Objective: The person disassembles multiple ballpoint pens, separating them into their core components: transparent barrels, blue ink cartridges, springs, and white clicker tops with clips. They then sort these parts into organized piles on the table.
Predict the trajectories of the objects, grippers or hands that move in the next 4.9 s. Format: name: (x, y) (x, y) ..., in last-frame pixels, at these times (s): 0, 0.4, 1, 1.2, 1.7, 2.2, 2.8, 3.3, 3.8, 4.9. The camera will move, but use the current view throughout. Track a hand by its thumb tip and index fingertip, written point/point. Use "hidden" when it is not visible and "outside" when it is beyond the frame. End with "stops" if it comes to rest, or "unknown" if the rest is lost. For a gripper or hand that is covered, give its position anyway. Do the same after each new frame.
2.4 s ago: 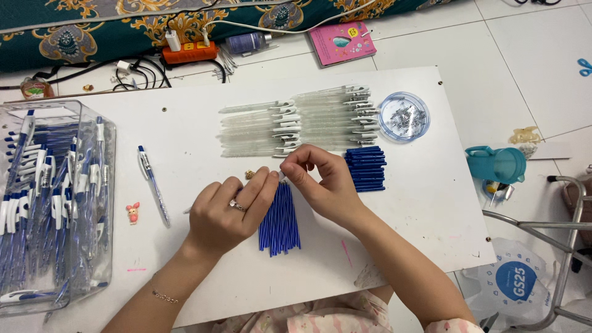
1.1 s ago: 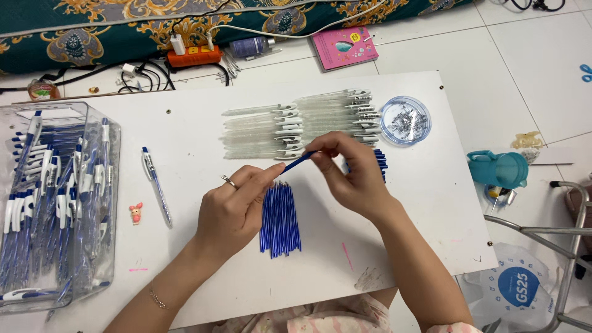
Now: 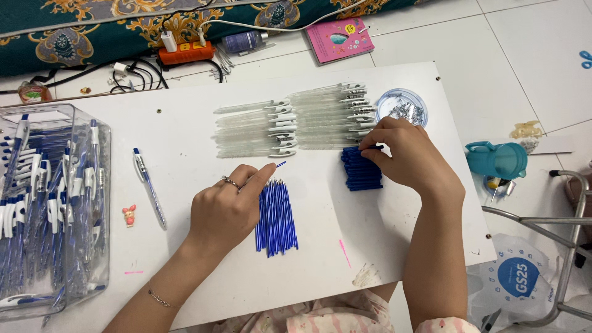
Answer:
clear pen barrel with white clip: hidden hidden (250, 200) (256, 236) (270, 282) (272, 240) (387, 112) (399, 100) (373, 94) hidden
thin blue ink cartridge: (274, 169) (275, 174) (246, 179) (245, 184) (232, 182) (244, 184) (266, 196) (264, 206) (260, 209) (257, 211)
left hand: (245, 184)/(270, 170) (262, 181)/(275, 175) (242, 163)/(252, 164) (242, 168)/(251, 169) (223, 157)/(227, 162) (232, 165)/(237, 169) (284, 200)/(286, 198) (274, 218)/(277, 226) (265, 223)/(271, 233) (148, 170)/(132, 155)
right hand: (368, 153)/(363, 151) (367, 151)/(361, 145) (250, 207)/(241, 210) (247, 229)/(244, 225) (256, 277)/(255, 261) (255, 221)/(248, 216) (387, 93)/(385, 98) (396, 114)/(405, 94) (391, 111)/(376, 90) (343, 118)/(338, 113)

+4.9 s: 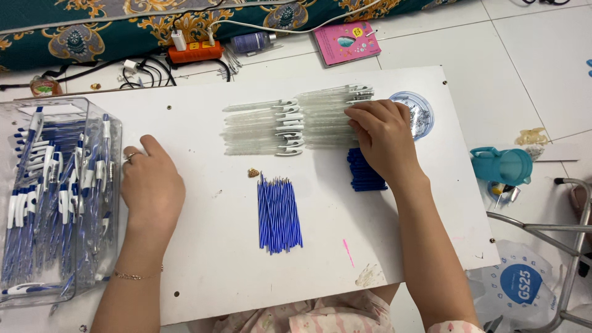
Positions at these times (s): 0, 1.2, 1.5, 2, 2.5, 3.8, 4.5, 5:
clear ballpoint pen with white clip: hidden (262, 191) (264, 196) (250, 191) (251, 189) (327, 164) (331, 148) (412, 97)
dark blue pen plunger: hidden hidden (294, 184) (292, 176) (375, 144) hidden hidden hidden
thin blue ink cartridge: hidden hidden hidden hidden hidden hidden (293, 187) (277, 190)
left hand: (158, 163)/(143, 149) (279, 191)/(282, 191) (285, 193)/(285, 195) (276, 182)/(285, 178) (269, 180)/(279, 173) (285, 189)/(301, 188) (289, 196)/(304, 200) (272, 207)/(264, 231)
right hand: (350, 118)/(346, 113) (288, 180)/(293, 190) (289, 182)/(293, 189) (305, 174)/(297, 173) (380, 147)/(374, 142) (312, 172)/(302, 171) (308, 161)/(303, 157) (418, 108)/(416, 116)

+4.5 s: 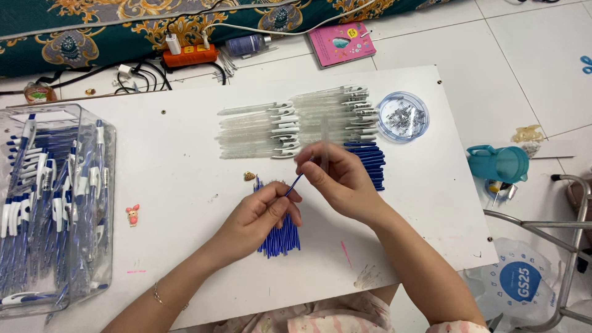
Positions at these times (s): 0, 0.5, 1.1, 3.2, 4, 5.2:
clear ballpoint pen with white clip: (325, 150) (405, 97) (266, 123) hidden hidden hidden
thin blue ink cartridge: (289, 190) (273, 193) (258, 204) (254, 213) stops
left hand: (284, 198)/(300, 202) (268, 210)/(261, 234) (271, 219)/(263, 229) unknown
right hand: (302, 163)/(297, 160) (412, 107)/(410, 115) (306, 134)/(291, 122) (392, 147)/(391, 153) (388, 148)/(385, 151) (384, 147)/(383, 152)

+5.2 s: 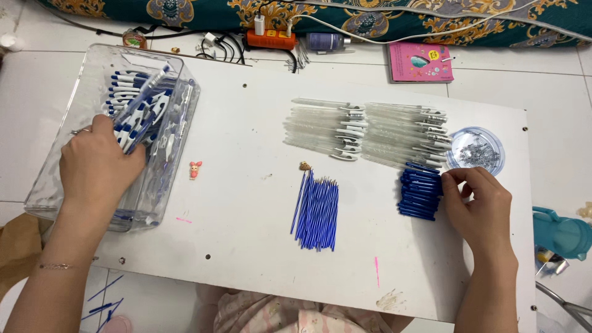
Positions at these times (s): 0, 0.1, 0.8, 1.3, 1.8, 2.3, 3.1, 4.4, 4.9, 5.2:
bunch of blue and white pens: (131, 125) (129, 122) (247, 139) (234, 147) (230, 149) (231, 149) (224, 155) stops
left hand: (138, 145)/(107, 134) (135, 144)/(108, 135) (245, 161)/(228, 153) (252, 164)/(209, 139) (251, 154)/(222, 130) (252, 155)/(224, 132) (400, 182)/(399, 162) (406, 191)/(405, 172) (409, 189)/(405, 167) (411, 189)/(405, 165)
right hand: (449, 178)/(446, 182) (449, 179)/(446, 182) (459, 174)/(457, 176) (456, 176)/(456, 175) (450, 171)/(448, 170) (445, 172)/(445, 172) stops

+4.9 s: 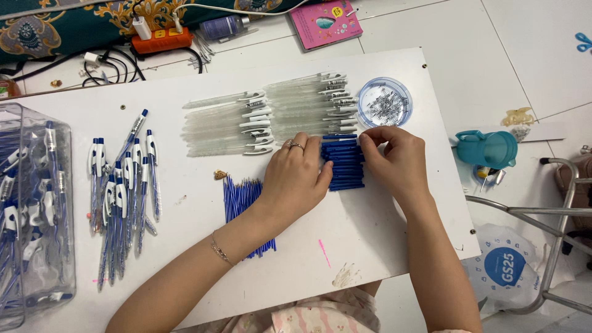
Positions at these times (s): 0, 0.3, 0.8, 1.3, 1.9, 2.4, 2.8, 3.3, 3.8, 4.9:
clear ballpoint pen with white clip: (153, 175) (153, 175) (153, 175) (153, 175) (153, 175) (164, 149) (158, 157) (225, 184) (221, 188) (211, 201)
left hand: (327, 164)/(318, 142) (330, 162)/(319, 140) (335, 165)/(325, 141) (336, 179)/(323, 157) (306, 168)/(295, 150) (180, 172)/(162, 161) (158, 163)/(154, 160) (247, 175)/(248, 166) (229, 179)/(243, 172) (245, 188)/(258, 187)
right hand: (364, 139)/(363, 137) (362, 138)/(360, 138) (365, 136)/(364, 136) (367, 150)/(365, 152) (373, 143)/(373, 146) (368, 143)/(363, 149) (263, 164)/(262, 166) (276, 155)/(273, 176) (271, 157)/(272, 174) (274, 172)/(271, 183)

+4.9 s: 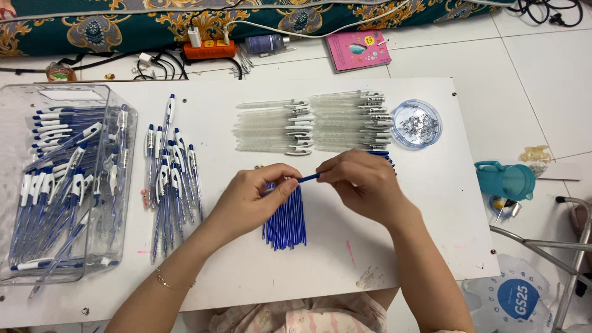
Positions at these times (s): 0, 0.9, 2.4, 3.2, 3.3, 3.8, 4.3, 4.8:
clear ballpoint pen with white clip: (264, 191) (267, 188) (285, 185) (329, 196) (342, 187) (435, 142) (374, 154) (440, 119)
dark blue pen plunger: (309, 178) (393, 140) (376, 166) hidden hidden hidden hidden hidden
thin blue ink cartridge: hidden hidden hidden hidden hidden (326, 188) (316, 185) (267, 206)
left hand: (294, 183)/(304, 184) (288, 180)/(298, 180) (263, 153)/(265, 145) (304, 185)/(311, 180) (307, 191)/(317, 187) (311, 198)/(326, 204) (308, 196)/(318, 206) (278, 223)/(280, 243)
right hand: (321, 172)/(319, 181) (389, 140)/(389, 135) (380, 173)/(377, 165) (303, 199)/(296, 173) (316, 186)/(304, 185) (443, 123)/(412, 149) (341, 152)/(340, 154) (428, 128)/(437, 136)

